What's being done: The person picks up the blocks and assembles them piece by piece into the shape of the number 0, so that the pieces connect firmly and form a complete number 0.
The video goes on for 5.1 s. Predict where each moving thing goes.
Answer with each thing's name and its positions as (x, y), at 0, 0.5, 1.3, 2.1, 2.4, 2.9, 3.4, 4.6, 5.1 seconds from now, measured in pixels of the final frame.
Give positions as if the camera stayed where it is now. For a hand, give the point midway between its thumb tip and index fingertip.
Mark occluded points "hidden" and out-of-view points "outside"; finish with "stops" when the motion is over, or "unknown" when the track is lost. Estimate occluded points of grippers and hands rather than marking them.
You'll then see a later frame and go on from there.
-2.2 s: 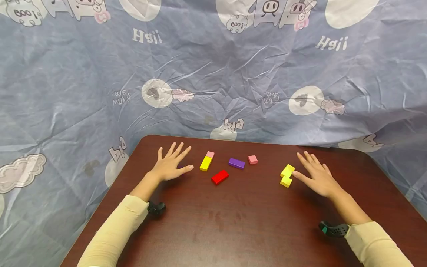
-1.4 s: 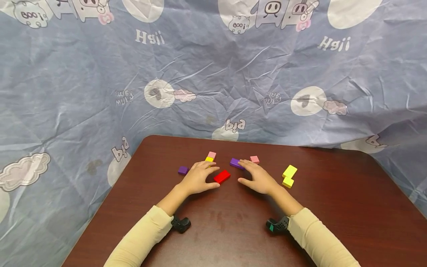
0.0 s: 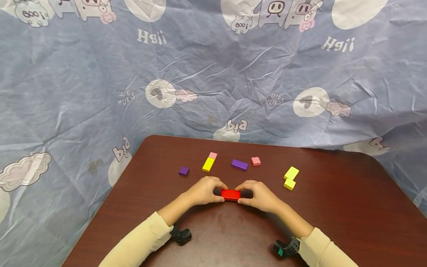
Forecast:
red rectangular block: (231, 195) (235, 210) (236, 216) stops
small yellow square block: (290, 185) (290, 185) (290, 185) (290, 185) (290, 184) (289, 184) (282, 189) (252, 209) (251, 209)
left hand: (231, 196) (235, 211) (235, 217) stops
right hand: (241, 197) (245, 213) (252, 210) (297, 185) (298, 184) (297, 185) (289, 190) (258, 212) (256, 211)

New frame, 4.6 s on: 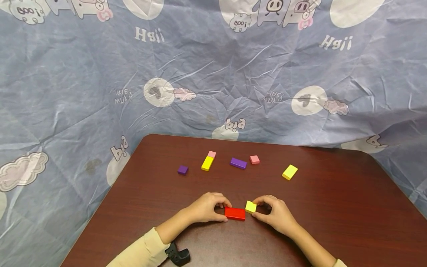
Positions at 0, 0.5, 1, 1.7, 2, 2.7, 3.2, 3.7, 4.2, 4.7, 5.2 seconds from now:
small purple square block: (183, 170) (183, 170) (183, 170) (183, 170) (187, 172) (210, 191) (219, 201) (221, 203) hidden hidden hidden
left hand: (234, 215) (234, 215) (212, 184) (191, 170) (194, 173) (217, 192) (226, 203) (228, 205) (233, 213) stops
right hand: (257, 210) (255, 209) (247, 213) (247, 213) (247, 212) (247, 212) (247, 213) (247, 212) (249, 211) (287, 176) (297, 172)

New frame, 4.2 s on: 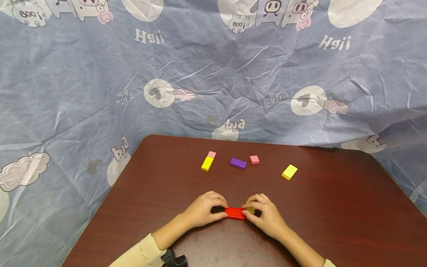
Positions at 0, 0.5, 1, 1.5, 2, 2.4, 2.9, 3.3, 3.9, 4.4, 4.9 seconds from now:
pale yellow rectangular block: (290, 172) (290, 172) (288, 172) (287, 172) (275, 174) (263, 180) (251, 188) (250, 191) stops
right hand: (248, 210) (287, 176) (296, 171) (293, 173) (280, 176) (268, 183) (256, 192) (256, 193) (255, 195) (254, 195) (255, 200)

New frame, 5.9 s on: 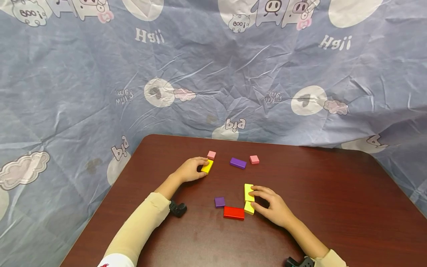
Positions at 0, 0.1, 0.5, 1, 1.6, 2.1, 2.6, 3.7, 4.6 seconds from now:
bright yellow rectangular block: (207, 167) (207, 167) (208, 170) (217, 181) (220, 186) stops
left hand: (212, 168) (212, 169) (215, 172) (224, 185) (227, 189) (227, 190) (226, 195) stops

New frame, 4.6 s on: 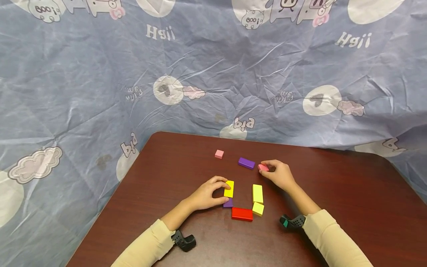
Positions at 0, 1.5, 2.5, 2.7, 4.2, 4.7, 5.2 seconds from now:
small coral pink square block: (263, 168) (253, 180) stops
small light pink square block: (219, 154) (219, 154) (219, 154) (219, 154) (231, 170) (233, 176) (233, 177)
left hand: (234, 195) (234, 195) (233, 184) (229, 169) (236, 170) (238, 176) (235, 174)
right hand: (266, 168) (259, 178) (261, 184) stops

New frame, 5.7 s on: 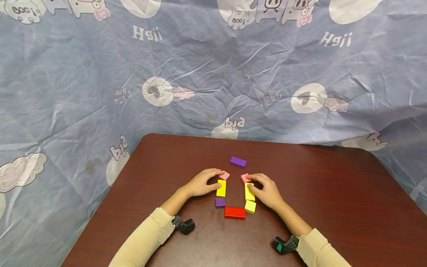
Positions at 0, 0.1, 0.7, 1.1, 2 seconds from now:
purple rectangular block: (238, 162) (238, 162) (237, 162) (237, 161) (234, 170)
right hand: (253, 182) (253, 180) (245, 160) (240, 161) (238, 170)

